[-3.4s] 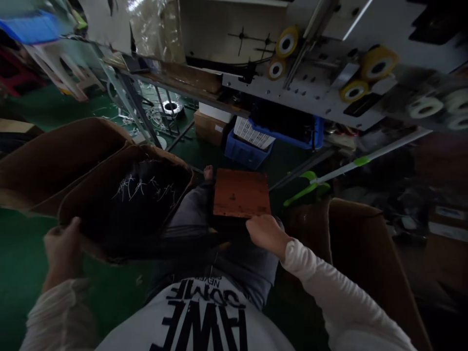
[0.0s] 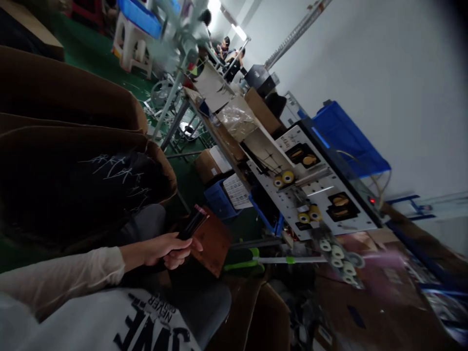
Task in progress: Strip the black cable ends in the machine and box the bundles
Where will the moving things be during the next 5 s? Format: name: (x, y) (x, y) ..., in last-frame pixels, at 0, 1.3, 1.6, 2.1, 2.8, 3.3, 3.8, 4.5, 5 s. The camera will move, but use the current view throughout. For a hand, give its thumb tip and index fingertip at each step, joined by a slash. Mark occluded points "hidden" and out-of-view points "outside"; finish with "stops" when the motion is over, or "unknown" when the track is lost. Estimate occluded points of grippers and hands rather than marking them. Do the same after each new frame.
bundle of black cables: (186, 234) (211, 231) (214, 233) (215, 230) (214, 225) (215, 224) (208, 226) (193, 213) (186, 207)
small bunch of black cables: (256, 162) (256, 162) (256, 162) (256, 162) (256, 162) (256, 162) (256, 162) (254, 157) (281, 203)
left hand: (192, 242)/(199, 251) (220, 233)/(219, 243) (217, 238)/(221, 250) (218, 237)/(213, 248) (214, 234)/(202, 245) (211, 234)/(210, 244) (211, 234)/(210, 243) (198, 219)/(198, 230) (193, 214)/(194, 222)

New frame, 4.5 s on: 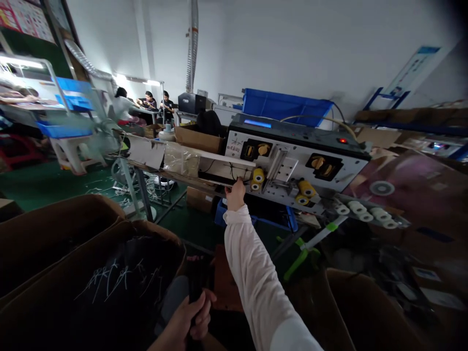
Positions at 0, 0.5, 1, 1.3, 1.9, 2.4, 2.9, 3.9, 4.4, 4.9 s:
bundle of black cables: (197, 288) (185, 288) (213, 277) (234, 284) (226, 295) (226, 293) (228, 296) (230, 306) (223, 291) (223, 287)
small bunch of black cables: (219, 179) (262, 221) (254, 267) (249, 294) (240, 296) (236, 287) (238, 290) hidden hidden hidden
left hand: (204, 292)/(213, 301) (196, 290)/(204, 297) (224, 271)/(226, 281) (248, 282)/(254, 288) (239, 293)/(244, 309) (239, 294)/(239, 303) (241, 297)/(246, 316) (239, 302)/(244, 305) unknown
right hand: (241, 175)/(236, 177) (331, 234)/(306, 235) unknown

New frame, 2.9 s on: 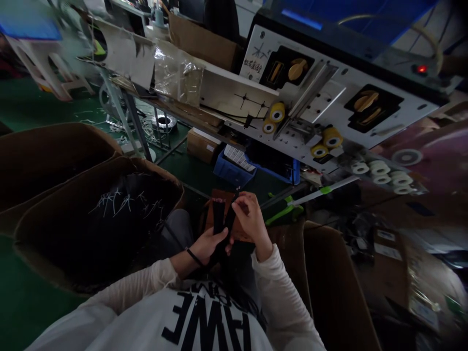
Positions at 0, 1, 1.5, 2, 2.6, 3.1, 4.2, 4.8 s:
bundle of black cables: (218, 226) (219, 233) (214, 222) (215, 219) (215, 236) (214, 229) (189, 222) (205, 218)
few black cables: hidden (227, 116) (227, 116) (227, 116) (227, 116) (227, 116) (225, 116) (227, 221)
right hand: (236, 204)/(235, 206) (225, 212)/(224, 198) (191, 251)/(192, 250) (202, 238)/(199, 237) (227, 211)/(225, 194) (232, 197)/(230, 184) (243, 112)/(240, 109) (224, 208)/(220, 214)

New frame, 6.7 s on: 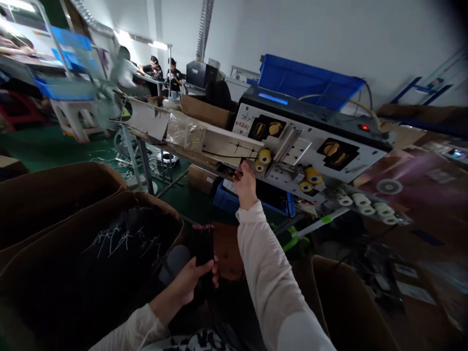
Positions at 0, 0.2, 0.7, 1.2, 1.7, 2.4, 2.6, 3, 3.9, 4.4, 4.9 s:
bundle of black cables: (204, 259) (199, 258) (199, 258) (207, 257) (223, 263) (274, 198) (285, 178) (294, 174) (298, 184) (265, 176) (212, 189)
single black cable: (228, 156) (227, 157) (233, 166) (231, 268) hidden hidden hidden hidden hidden hidden hidden
left hand: (215, 262)/(216, 261) (210, 260)/(212, 260) (211, 261)/(212, 260) (219, 249)/(219, 251) (236, 255)/(233, 255) (301, 192)/(297, 190) (317, 162)/(316, 163) (329, 156)/(333, 156) (331, 176)/(333, 174) (287, 186)/(287, 184) (244, 194)/(246, 192)
right hand: (243, 165)/(242, 162) (246, 156)/(240, 153) (241, 162)/(235, 162) (228, 258)/(228, 256) (231, 240)/(236, 244) (259, 236)/(266, 205) (248, 219)/(264, 197) (234, 228)/(239, 224) (241, 245)/(238, 244) (240, 244)/(237, 244) (243, 246)/(244, 241)

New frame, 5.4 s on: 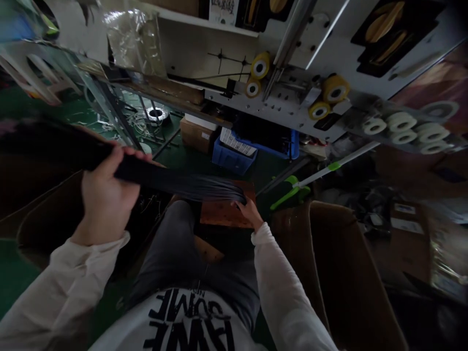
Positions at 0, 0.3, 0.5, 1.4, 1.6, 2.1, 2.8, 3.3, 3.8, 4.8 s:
bundle of black cables: (143, 174) (157, 232) (185, 248) (199, 204) (207, 173) (258, 120) (276, 118) (245, 111) (222, 121) (185, 269)
right hand: (237, 202)/(235, 200) (241, 222)/(238, 219) (241, 228)/(240, 232) (216, 201)/(229, 173) (186, 199)/(199, 182) (199, 196)/(201, 195) (235, 195)/(234, 197) (235, 195)/(234, 199) (235, 197)/(237, 201) (244, 236)/(242, 241)

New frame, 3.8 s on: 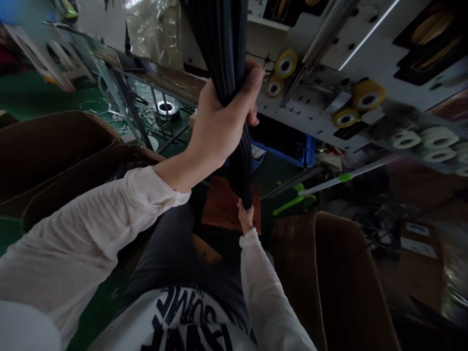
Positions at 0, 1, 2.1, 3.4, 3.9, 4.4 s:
bundle of black cables: (235, 122) (183, 272) (217, 230) hidden hidden (158, 207)
right hand: (240, 201)/(240, 205) (247, 245)/(244, 249) (216, 222)/(212, 225) outside outside (217, 189)/(216, 192)

